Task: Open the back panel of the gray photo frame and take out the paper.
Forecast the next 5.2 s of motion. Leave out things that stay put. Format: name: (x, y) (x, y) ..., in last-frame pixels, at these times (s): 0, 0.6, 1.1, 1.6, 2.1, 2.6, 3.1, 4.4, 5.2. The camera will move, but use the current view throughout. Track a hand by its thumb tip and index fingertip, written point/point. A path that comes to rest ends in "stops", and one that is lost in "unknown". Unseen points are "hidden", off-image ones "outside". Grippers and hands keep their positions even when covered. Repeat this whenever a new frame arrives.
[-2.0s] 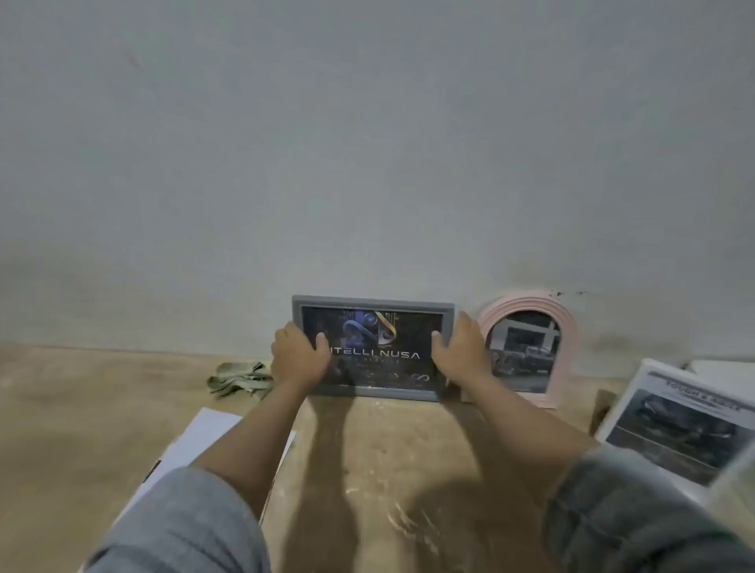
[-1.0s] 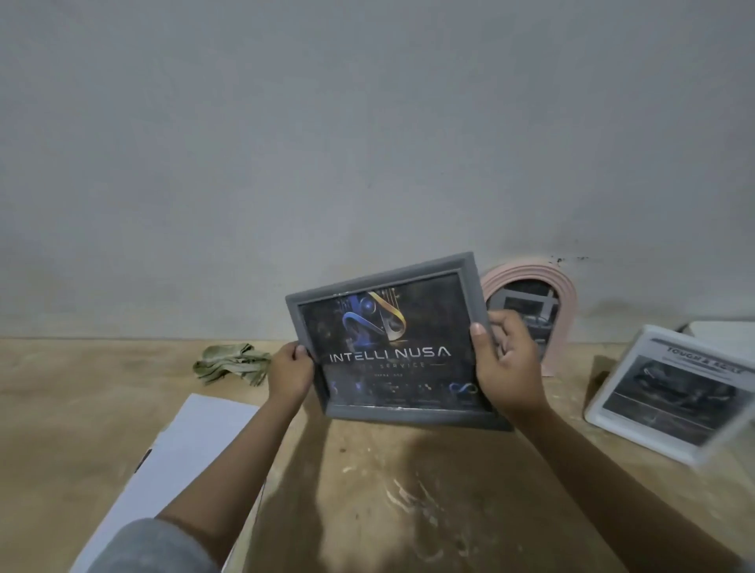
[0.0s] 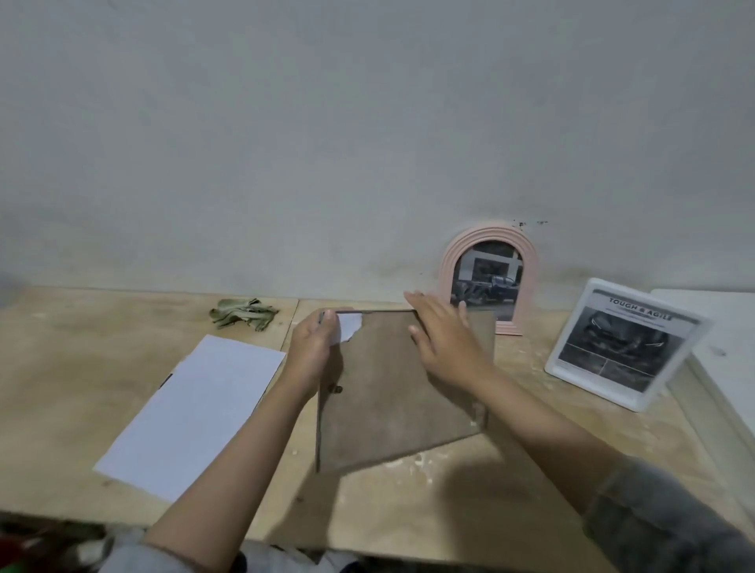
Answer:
gray photo frame: (401, 385) (400, 394) (385, 419) stops
brown back panel: (401, 385) (407, 399) (408, 421) (408, 421) (409, 421) (410, 415) (412, 419) (573, 476) (593, 482)
left hand: (335, 308)/(337, 334) (374, 432)/(339, 385) (365, 461)/(316, 407) (366, 476)/(318, 408) (365, 476)/(319, 407) (365, 473)/(320, 406) (363, 473)/(323, 405) (546, 489)/(510, 449) (543, 505)/(499, 472)
right hand: (413, 325)/(407, 297) (396, 337)/(390, 342) (390, 377)/(384, 363) (337, 408)/(346, 370) (348, 389)/(349, 372) (325, 383)/(336, 363) (460, 428)/(494, 415) (642, 507)/(672, 490) (623, 515)/(634, 474)

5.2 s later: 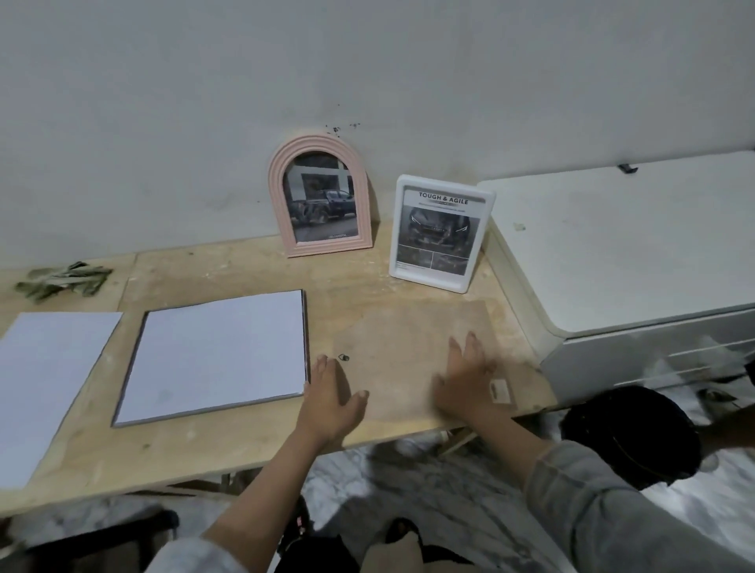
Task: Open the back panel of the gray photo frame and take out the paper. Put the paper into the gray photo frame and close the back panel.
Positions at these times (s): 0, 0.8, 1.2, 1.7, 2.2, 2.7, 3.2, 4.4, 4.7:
paper with dark logo print and white back: (216, 357) (224, 351) (224, 352) (222, 352) (224, 341) (209, 329) (40, 379) outside outside
left hand: (367, 386)/(339, 370) (186, 351)/(156, 330) (189, 366)/(158, 334) (186, 365)/(135, 341) (166, 351)/(134, 346) (111, 358)/(101, 366) outside outside outside
right hand: (439, 377)/(452, 343) (262, 335)/(295, 310) (261, 335)/(291, 303) (270, 335)/(294, 301) (272, 324)/(273, 319) (276, 304)/(274, 296) (103, 317)/(96, 312) outside outside

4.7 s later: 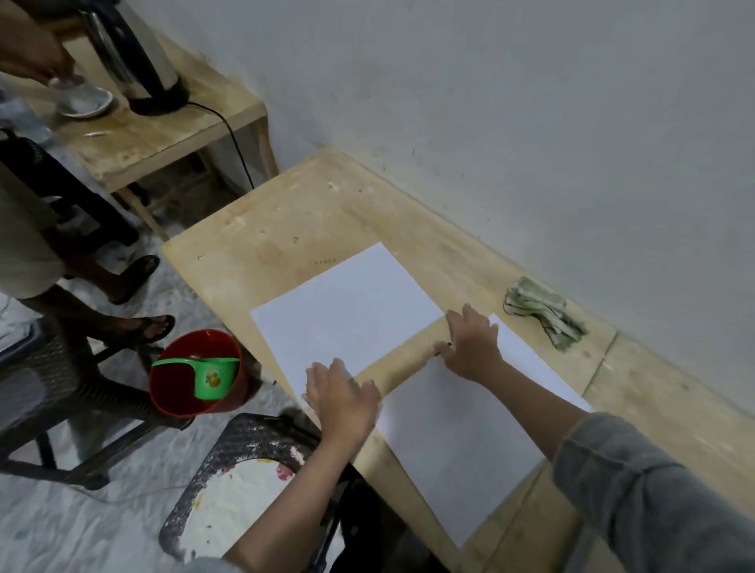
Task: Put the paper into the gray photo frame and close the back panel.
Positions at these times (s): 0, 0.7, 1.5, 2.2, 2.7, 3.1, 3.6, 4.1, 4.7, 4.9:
white paper with blue logo: (478, 428) (502, 435) (514, 448) (683, 565) outside outside outside outside stops
left hand: (368, 382)/(348, 373) (439, 452)/(400, 434) (396, 437)/(394, 434) (567, 460)/(547, 439) (674, 556)/(642, 470) (641, 561)/(628, 477) outside/(658, 518) outside outside outside
right hand: (434, 346)/(454, 326) (534, 397)/(548, 360) (561, 376)/(568, 359) outside outside outside outside outside outside outside

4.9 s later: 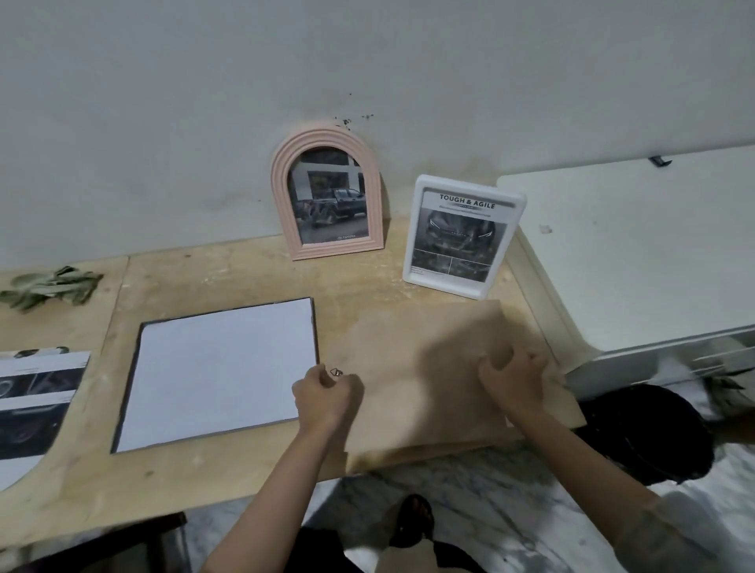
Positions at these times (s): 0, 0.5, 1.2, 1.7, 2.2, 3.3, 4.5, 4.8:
brown back panel: (425, 376) (248, 368) (222, 370) (223, 370) (231, 366) (237, 361) stops
left hand: (345, 375)/(342, 376) (161, 381)/(160, 387) (151, 382)/(139, 380) (148, 387)/(142, 377) (168, 416)/(136, 360) (152, 413)/(148, 358) (139, 417)/(167, 327) (141, 419)/(163, 338)
right hand: (481, 359)/(511, 351) (305, 359)/(335, 332) (259, 362)/(299, 343) (267, 369)/(298, 345) (278, 400)/(312, 340) (285, 402)/(302, 337) (305, 396)/(297, 316) (299, 395)/(294, 320)

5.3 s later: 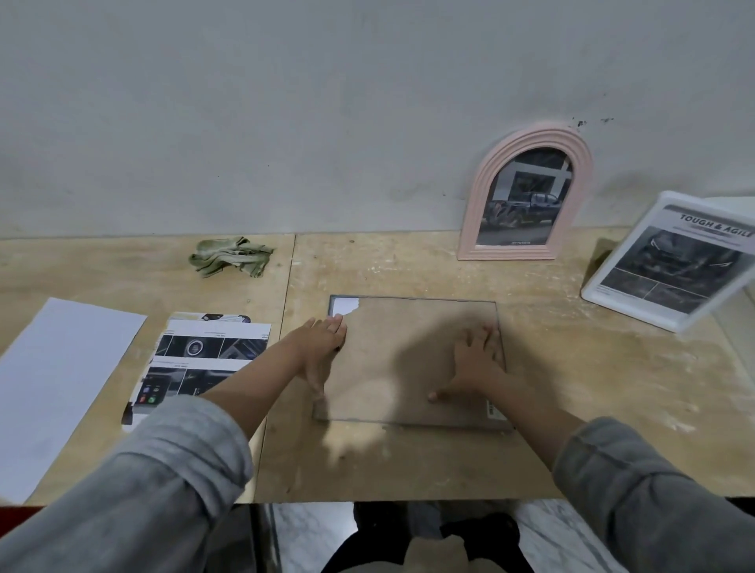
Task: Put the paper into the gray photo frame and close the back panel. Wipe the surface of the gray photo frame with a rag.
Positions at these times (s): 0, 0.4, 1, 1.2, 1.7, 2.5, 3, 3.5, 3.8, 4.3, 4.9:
gray photo frame: (413, 360) (413, 360) (420, 361) (426, 361) (408, 312) (443, 257) (410, 315) (232, 333) (122, 363) (82, 378) (172, 316)
brown back panel: (413, 360) (414, 360) (418, 361) (423, 361) (403, 311) hidden hidden hidden hidden hidden hidden
white paper with blue logo: hidden hidden hidden hidden hidden (432, 258) (404, 316) (240, 337) (135, 366) (100, 380) (183, 316)
green rag: (231, 256) (231, 256) (231, 256) (231, 256) (231, 256) (231, 256) (231, 256) (231, 256) (226, 252) (221, 252) (255, 234)
left hand: (322, 397)/(344, 315) (325, 391)/(343, 317) (349, 382)/(331, 376) (339, 378)/(336, 377) (328, 321)/(327, 305) (526, 287)/(467, 262) (296, 330)/(312, 347) (121, 366)/(143, 376) outside/(13, 423) outside (33, 358)/(42, 378)
right hand: (426, 396)/(471, 326) (426, 393)/(470, 325) (458, 376)/(494, 353) (465, 370)/(498, 349) (463, 316)/(465, 314) (497, 228)/(494, 232) (473, 253)/(465, 263) (316, 243)/(311, 254) (229, 256)/(231, 245) (227, 254)/(223, 251) (295, 255)/(260, 233)

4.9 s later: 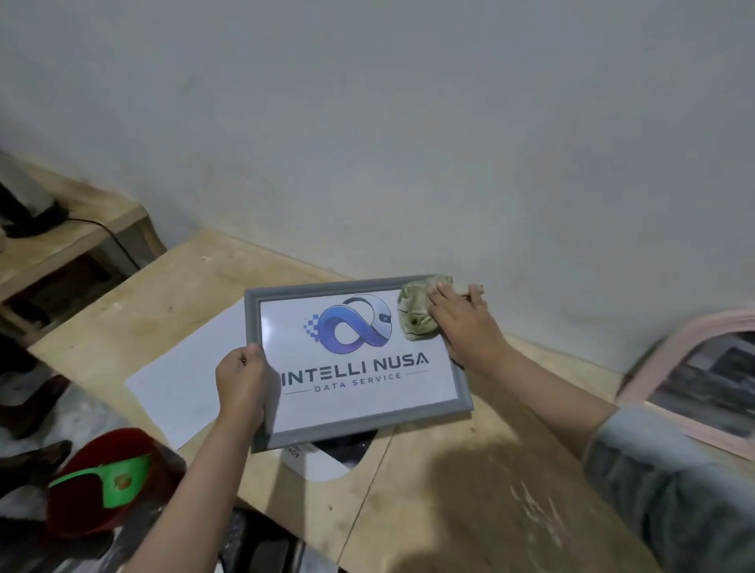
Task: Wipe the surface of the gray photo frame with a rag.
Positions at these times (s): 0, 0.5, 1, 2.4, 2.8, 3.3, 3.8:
gray photo frame: (356, 359) (470, 379) (568, 393) (568, 373) (569, 379) (583, 379) (554, 384)
white paper with blue logo: (356, 359) (470, 379) (568, 393) (568, 373) (569, 379) (577, 378) (554, 384)
green rag: (425, 306) (548, 434) (620, 325) (606, 412) (644, 468) (615, 371) (607, 510)
left hand: (252, 348)/(253, 367) (364, 351)/(371, 376) (439, 340)/(449, 371) (441, 321)/(444, 335) (438, 315)/(442, 350) (439, 313)/(440, 329) (428, 324)/(433, 343)
right hand: (458, 340)/(437, 310) (592, 453)/(578, 444) (690, 372)/(655, 320) (671, 461)/(632, 415) (679, 490)/(652, 484) (713, 441)/(647, 364) (686, 536)/(636, 523)

